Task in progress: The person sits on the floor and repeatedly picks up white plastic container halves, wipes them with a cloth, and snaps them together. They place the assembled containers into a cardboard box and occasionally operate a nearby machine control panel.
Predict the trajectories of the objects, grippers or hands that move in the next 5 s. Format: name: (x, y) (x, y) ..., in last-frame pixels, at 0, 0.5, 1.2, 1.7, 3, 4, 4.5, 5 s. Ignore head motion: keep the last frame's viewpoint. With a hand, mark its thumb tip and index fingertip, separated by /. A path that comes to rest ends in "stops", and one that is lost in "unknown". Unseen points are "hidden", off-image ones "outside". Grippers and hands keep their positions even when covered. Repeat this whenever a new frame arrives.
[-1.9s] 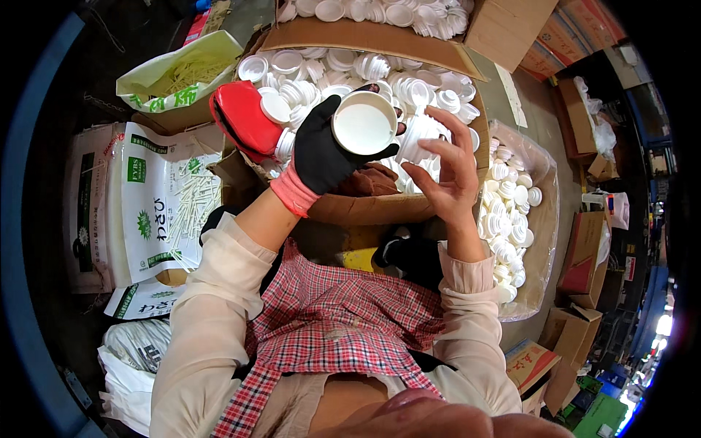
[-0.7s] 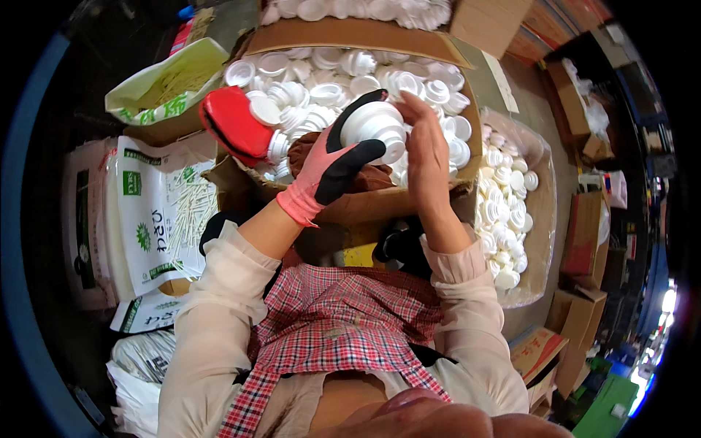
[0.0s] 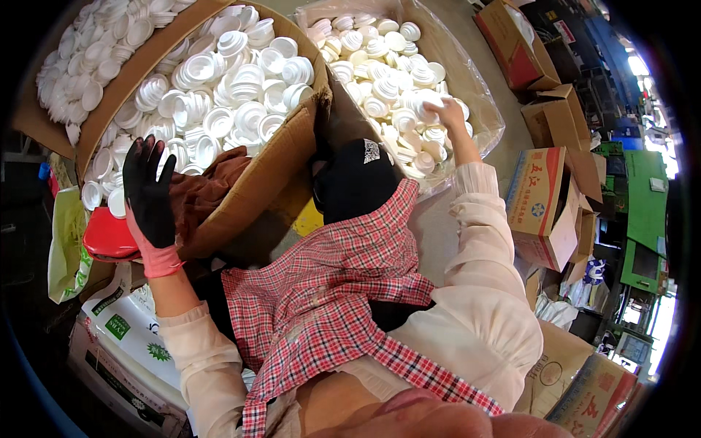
cream plastic container half: (118, 203) (118, 203) (113, 189) (90, 226) (136, 176) (126, 200) (155, 179) (395, 95)
white ridged container lid: hidden hidden hidden hidden (155, 145) (136, 197) (169, 169) (399, 98)
left hand: (135, 177)/(138, 141) (79, 226)/(72, 215) (77, 242)/(78, 231) (78, 237)/(79, 208) (141, 182)/(129, 155) (114, 219)/(114, 167) (168, 185)/(159, 157) (120, 187)/(120, 157)
right hand: (423, 108)/(437, 99) (388, 80)/(395, 73) (125, 200)/(99, 188) (143, 190)/(133, 175) (172, 153)/(149, 111) (163, 213)/(120, 192) (144, 115)/(151, 152) (390, 98)/(406, 84)

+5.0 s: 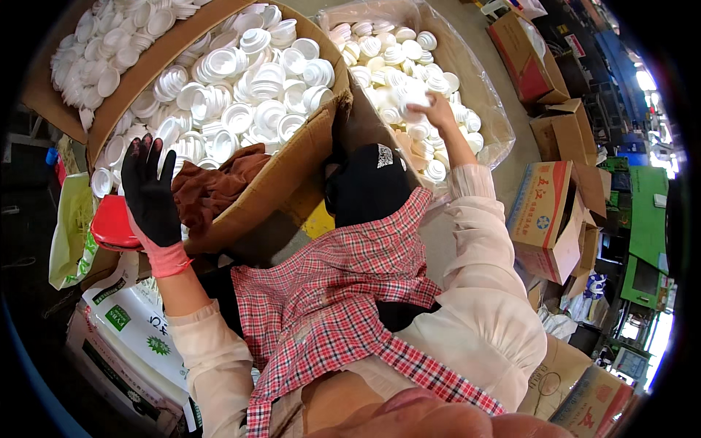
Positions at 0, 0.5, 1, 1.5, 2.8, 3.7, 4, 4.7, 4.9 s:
left hand: (137, 173)/(138, 142) (109, 195)/(106, 181) (163, 183)/(149, 172) (196, 161)/(185, 145) unknown
right hand: (407, 106)/(423, 92) (373, 85)/(379, 70) (217, 224)/(196, 215) (228, 236)/(209, 234) (237, 232)/(223, 216) (227, 226)/(213, 211) (225, 228)/(211, 212) (227, 233)/(211, 216) (258, 216)/(242, 205)

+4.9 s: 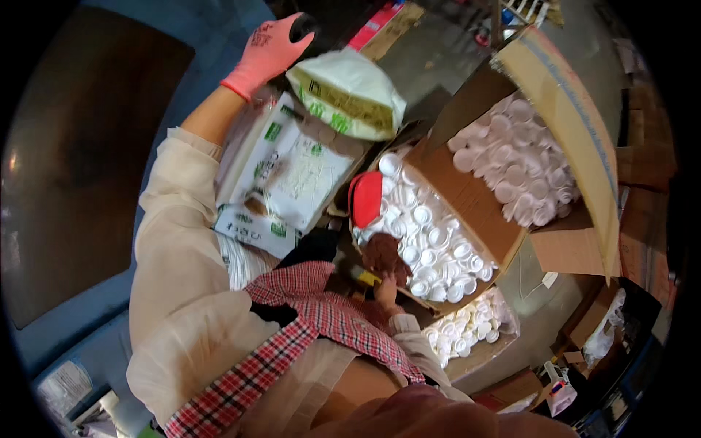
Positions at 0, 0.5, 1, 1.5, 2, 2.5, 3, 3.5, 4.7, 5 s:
brown cloth: (383, 255) (374, 238) (371, 230) (369, 234) (399, 266) (425, 281) (417, 273) (418, 273) (409, 269) (417, 276)
cream plastic container half: hidden hidden hidden (326, 132) (398, 208) (417, 259) (416, 252) (413, 253) (409, 242) (415, 259)
left hand: (311, 31)/(303, 18) (321, 158)/(316, 147) (350, 145)/(347, 128) (332, 136)/(326, 123) (387, 181)/(410, 185) (422, 254)/(429, 247) (420, 251)/(433, 237) (416, 251)/(428, 243) (416, 241)/(425, 234) (419, 253)/(430, 249)
right hand: (375, 282)/(380, 269) (381, 265)/(385, 260) (381, 272)/(382, 265) (384, 269)/(395, 257) (423, 256)/(422, 252) (426, 264)/(430, 264) (428, 256)/(433, 252) (419, 262)/(419, 258) (406, 259)/(406, 255) (416, 262)/(419, 258)

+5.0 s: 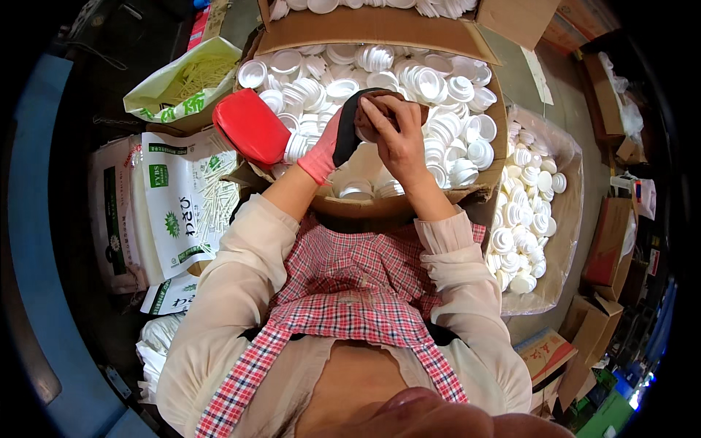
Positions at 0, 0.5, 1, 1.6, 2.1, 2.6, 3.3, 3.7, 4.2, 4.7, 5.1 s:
brown cloth: (383, 113) (398, 138) (369, 144) (366, 128) (438, 128) (423, 139) (394, 151) (387, 161) (390, 189) (395, 207) (395, 184)
cream plastic container half: (367, 116) (311, 114) stops
cream plastic container half: hidden (307, 184) (344, 118) (352, 135) (339, 130) hidden hidden hidden hidden hidden hidden
cream plastic container half: hidden (365, 159) hidden hidden (374, 159) (366, 121) (367, 134) (354, 139) stops
left hand: (370, 113)/(380, 98) (310, 166)/(313, 142) (332, 116)/(344, 101) (347, 114)/(359, 106) (369, 172)/(374, 143) (374, 123)/(378, 98) (354, 106)/(385, 112) (343, 106)/(345, 90) (463, 410)/(479, 401) outside (343, 226)/(343, 197)
right hand: (380, 128)/(366, 102) (404, 130)/(402, 115) (365, 141)/(368, 121) (373, 132)/(367, 110) (438, 113)/(439, 104) (407, 121)/(409, 105) (380, 134)/(373, 114) (397, 128)/(409, 102) (386, 133)/(389, 123) (383, 134)/(386, 124) (378, 134)/(380, 128)

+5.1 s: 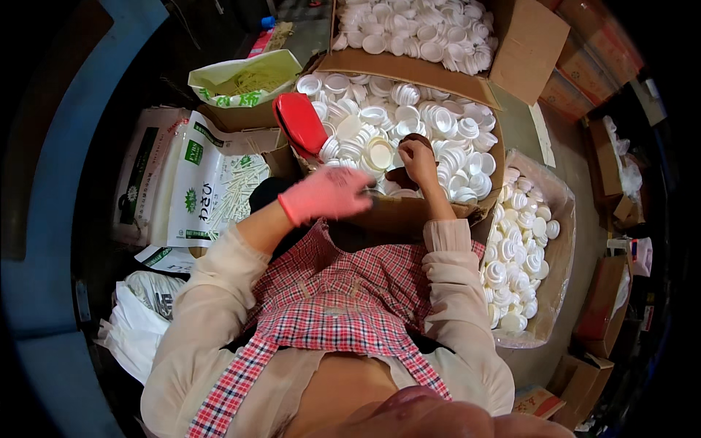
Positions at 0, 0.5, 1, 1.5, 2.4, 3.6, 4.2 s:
brown cloth: (410, 162) (403, 146) (392, 129) (392, 129) hidden hidden hidden
cream plastic container half: (348, 127) (349, 126) (355, 109) (355, 108) (361, 107) (370, 145) (371, 128)
white ridged container lid: hidden hidden (419, 125) (399, 100) (367, 106) (367, 135) (365, 116)
left hand: (362, 197)/(366, 177) (349, 123)/(356, 129) (338, 95)/(356, 98) (327, 88)/(359, 83) (369, 108)/(368, 86) unknown
right hand: (398, 152)/(399, 148) (395, 144)/(394, 140) (387, 115)/(396, 120) (387, 115)/(400, 91) (367, 129)/(369, 96) (372, 117)/(367, 117) (371, 97)/(368, 101)

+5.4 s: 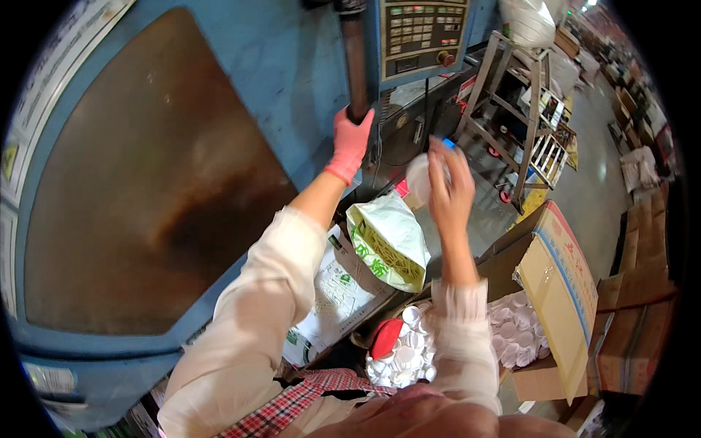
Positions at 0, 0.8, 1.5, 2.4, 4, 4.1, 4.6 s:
cream plastic container half: (421, 178) (418, 75) (479, 64) (476, 57) (405, 416) (404, 434) (396, 421)
white ridged container lid: (424, 180) (418, 76) (478, 65) (476, 58) (405, 416) (404, 434) (396, 421)
left hand: (373, 109)/(363, 108) (361, 130)/(346, 125) (344, 142)/(325, 137) (344, 130)/(339, 133) (333, 92)/(318, 83) (351, 93)/(339, 92) (369, 101)/(364, 104)
right hand: (433, 164)/(436, 148) (410, 51)/(416, 20) (463, 33)/(475, 26) (458, 31)/(474, 31) (427, 401)/(416, 396) (428, 424)/(417, 420) (424, 411)/(410, 410)

